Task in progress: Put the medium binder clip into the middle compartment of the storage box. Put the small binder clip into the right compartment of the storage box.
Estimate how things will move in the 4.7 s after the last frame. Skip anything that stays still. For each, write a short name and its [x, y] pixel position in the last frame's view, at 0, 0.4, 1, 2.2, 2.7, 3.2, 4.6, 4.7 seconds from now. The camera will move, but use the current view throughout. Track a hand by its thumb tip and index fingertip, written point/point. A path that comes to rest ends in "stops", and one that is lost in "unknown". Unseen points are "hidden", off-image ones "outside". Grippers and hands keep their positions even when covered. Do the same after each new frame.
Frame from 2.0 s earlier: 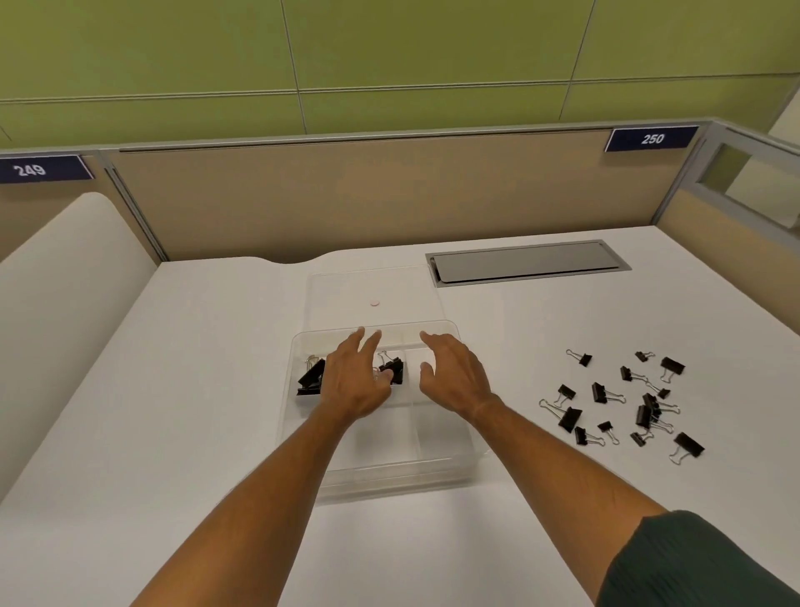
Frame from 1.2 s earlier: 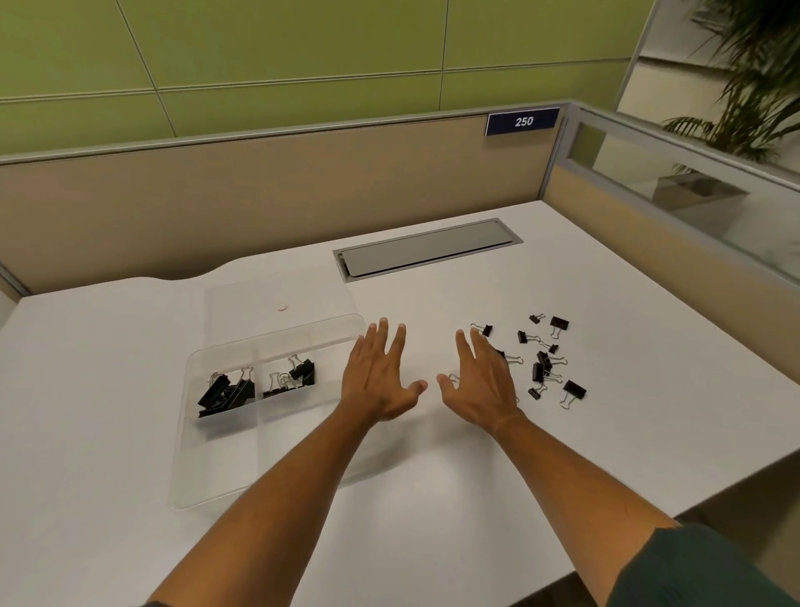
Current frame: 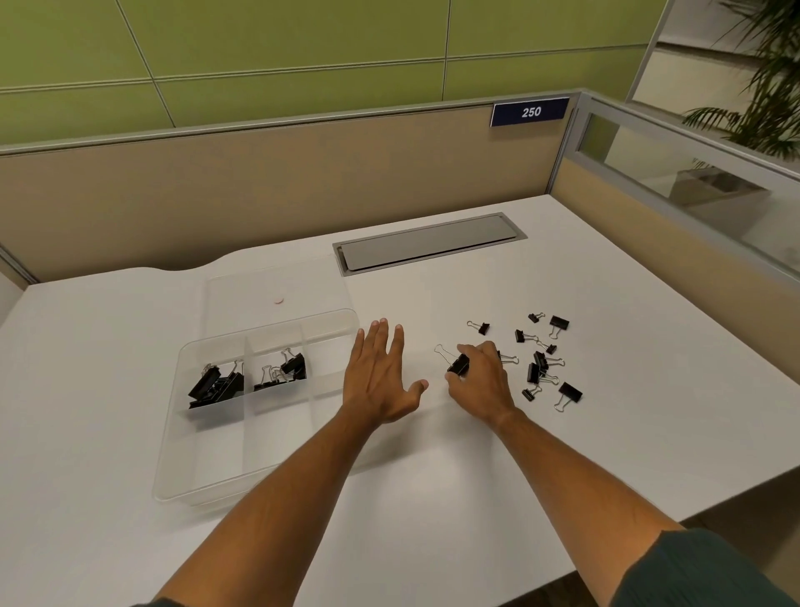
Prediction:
medium black binder clip: [459, 364] [426, 344] [326, 343] hidden hidden hidden hidden hidden
black binder clip: [540, 359] [540, 359] [540, 359] [540, 359] [540, 359] hidden [553, 349] hidden
left hand: [426, 375]/[396, 320] [388, 367]/[354, 313] [306, 373]/[262, 322] [330, 370]/[293, 318] [417, 372]/[390, 316] [483, 389]/[460, 331] [497, 363]/[491, 357] [494, 359]/[486, 353]
right hand: [450, 374]/[459, 347] [405, 356]/[426, 335] [330, 346]/[333, 336] [344, 368]/[363, 322] [432, 373]/[461, 328] [502, 385]/[529, 347] [574, 357]/[557, 355] [569, 362]/[553, 351]

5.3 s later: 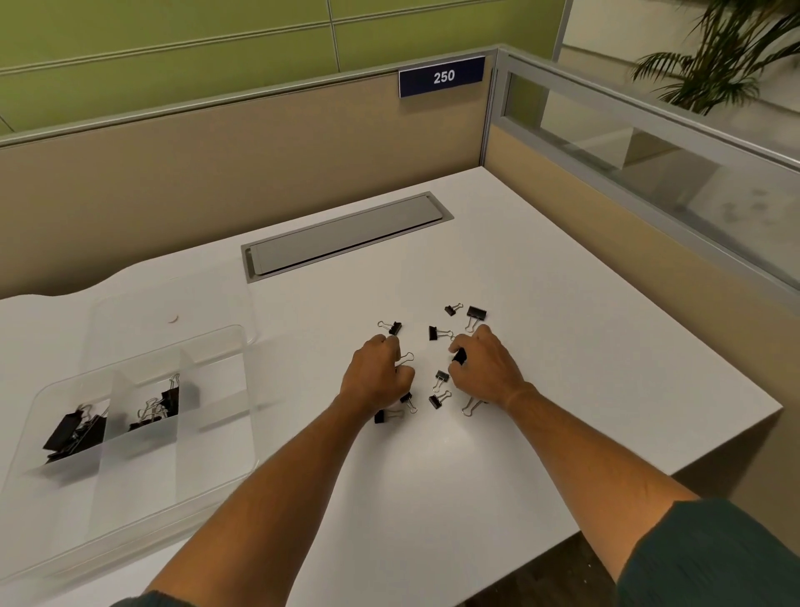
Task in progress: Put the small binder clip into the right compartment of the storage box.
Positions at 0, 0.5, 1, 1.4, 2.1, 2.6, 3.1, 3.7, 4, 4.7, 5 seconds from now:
medium black binder clip: [472, 404] [472, 404] [485, 393] [445, 374] [306, 357] hidden hidden hidden hidden hidden hidden
black binder clip: [460, 357] [508, 352] [515, 359] [479, 354] hidden hidden [279, 351] [237, 358] [215, 362] hidden hidden
left hand: [400, 366]/[393, 361] [458, 376]/[451, 379] [496, 396]/[473, 382] [449, 374]/[434, 375] [300, 362]/[297, 355] [216, 378]/[213, 354] [214, 376]/[199, 333] [166, 402]/[141, 351] [167, 401]/[141, 351] [235, 383]/[205, 330] [294, 372]/[264, 318]
right hand: [459, 363]/[453, 352] [506, 351]/[507, 362] [514, 357]/[512, 367] [477, 350]/[475, 362] [336, 345]/[340, 353] [274, 351]/[282, 361] [255, 357]/[255, 351] [203, 391]/[190, 363] [200, 394]/[171, 351] [246, 366]/[264, 315] [299, 361]/[324, 308]

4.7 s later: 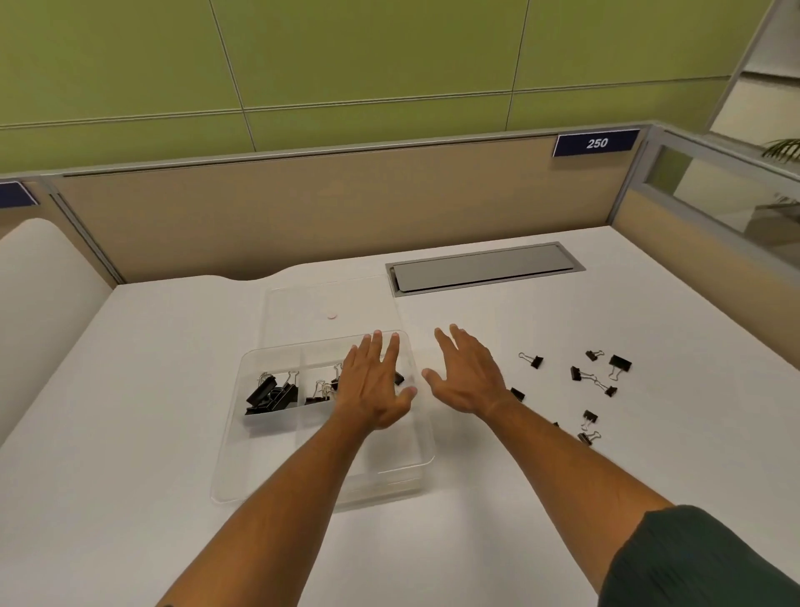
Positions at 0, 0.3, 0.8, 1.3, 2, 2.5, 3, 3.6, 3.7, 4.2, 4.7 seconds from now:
medium black binder clip: [620, 364] [620, 364] [620, 364] [620, 364] [618, 374] [585, 363] [515, 357] [413, 363] [398, 373] hidden hidden
left hand: [418, 379]/[396, 329] [469, 381]/[446, 328] [538, 384]/[514, 332] [563, 385]/[541, 334] [558, 386]/[536, 336] [529, 382]/[506, 330] [468, 376]/[441, 323] [397, 391]/[363, 339] [390, 393]/[356, 341] [389, 389]/[360, 339] [431, 389]/[406, 335]
right hand: [427, 367]/[443, 326] [472, 372]/[495, 330] [544, 380]/[571, 341] [596, 376]/[611, 349] [636, 385]/[627, 376] [583, 368]/[585, 365] [519, 359]/[522, 360] [419, 366]/[421, 368] [405, 371]/[408, 373] [419, 371]/[416, 347] [445, 384]/[461, 343]

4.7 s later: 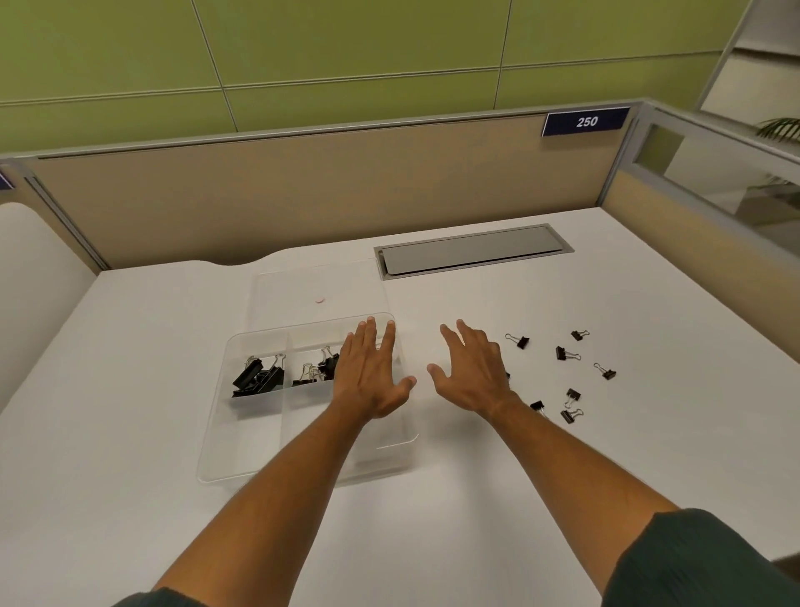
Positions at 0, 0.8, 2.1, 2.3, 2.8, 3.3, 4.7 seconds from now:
small black binder clip: [521, 342] [521, 342] [521, 342] [521, 342] [521, 342] hidden [451, 359]
small black binder clip: [536, 405] [536, 405] [536, 405] [536, 405] [536, 405] [536, 405] [491, 367]
left hand: [415, 369]/[390, 317] [496, 390]/[475, 335] [502, 373]/[493, 369] [498, 375]/[491, 372] [505, 355]/[508, 346] [515, 349]/[523, 339] [454, 355]/[441, 355]
right hand: [429, 364]/[446, 324] [517, 389]/[543, 343] [561, 365]/[561, 341] [566, 369]/[553, 362] [573, 363]/[561, 353] [582, 361]/[572, 353] [473, 360]/[482, 375]

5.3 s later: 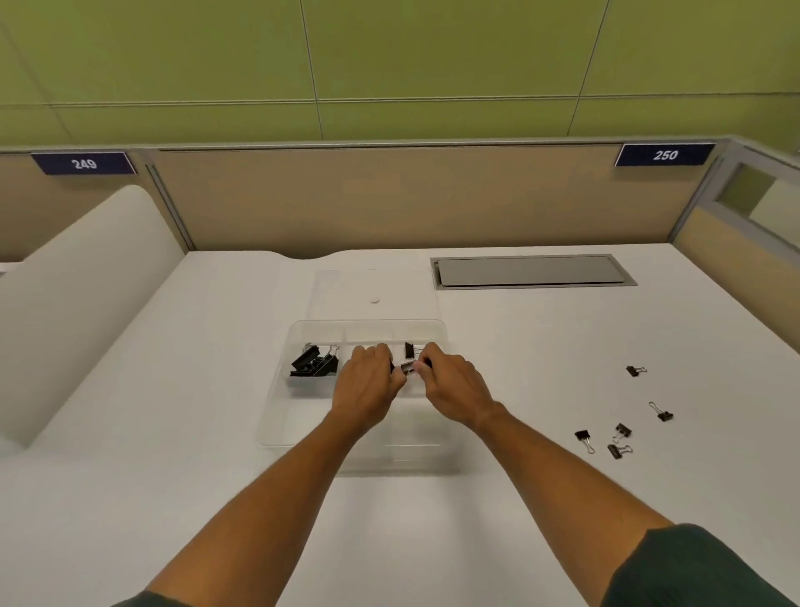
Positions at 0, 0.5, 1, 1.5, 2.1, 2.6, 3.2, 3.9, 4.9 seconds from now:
small black binder clip: [426, 363] [365, 365] [339, 371] [316, 385] hidden hidden hidden hidden hidden
left hand: [393, 364]/[383, 366] [323, 392]/[316, 392] [307, 392]/[311, 381] [288, 373]/[283, 344] [283, 373]/[268, 339] [313, 379]/[299, 338] [417, 383]/[400, 335] [567, 425]/[548, 374] [590, 430]/[571, 423]
right hand: [418, 361]/[423, 369] [362, 365]/[363, 373] [324, 374]/[326, 375] [306, 405]/[299, 390] [309, 401]/[302, 367] [329, 404]/[356, 353] [437, 397]/[467, 344] [577, 427]/[612, 380] [629, 462]/[629, 443]

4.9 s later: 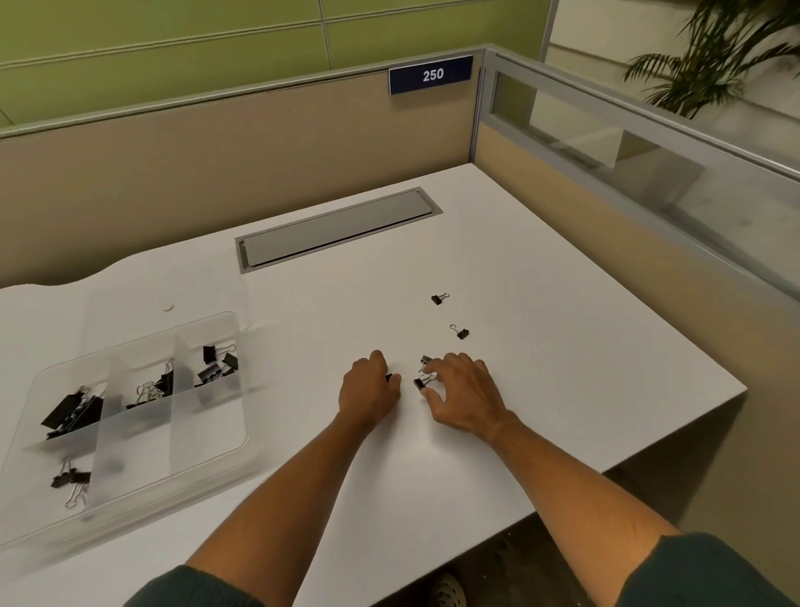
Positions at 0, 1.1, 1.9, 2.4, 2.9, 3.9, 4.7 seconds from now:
small black binder clip: [421, 382] [427, 362] hidden hidden hidden hidden hidden
small black binder clip: [438, 299] [438, 299] [438, 299] [438, 299] [440, 299] [352, 331] hidden
left hand: [394, 374]/[380, 372] [441, 363]/[420, 346] [412, 313]/[409, 326] [422, 299]/[420, 303] [439, 301]/[430, 302] [351, 330]/[344, 350] [168, 397]/[162, 407]
right hand: [426, 393]/[428, 373] [483, 351]/[472, 340] [469, 329]/[467, 327] [475, 316]/[468, 315] [473, 309]/[467, 308] [379, 321]/[386, 330] [204, 372]/[223, 374]

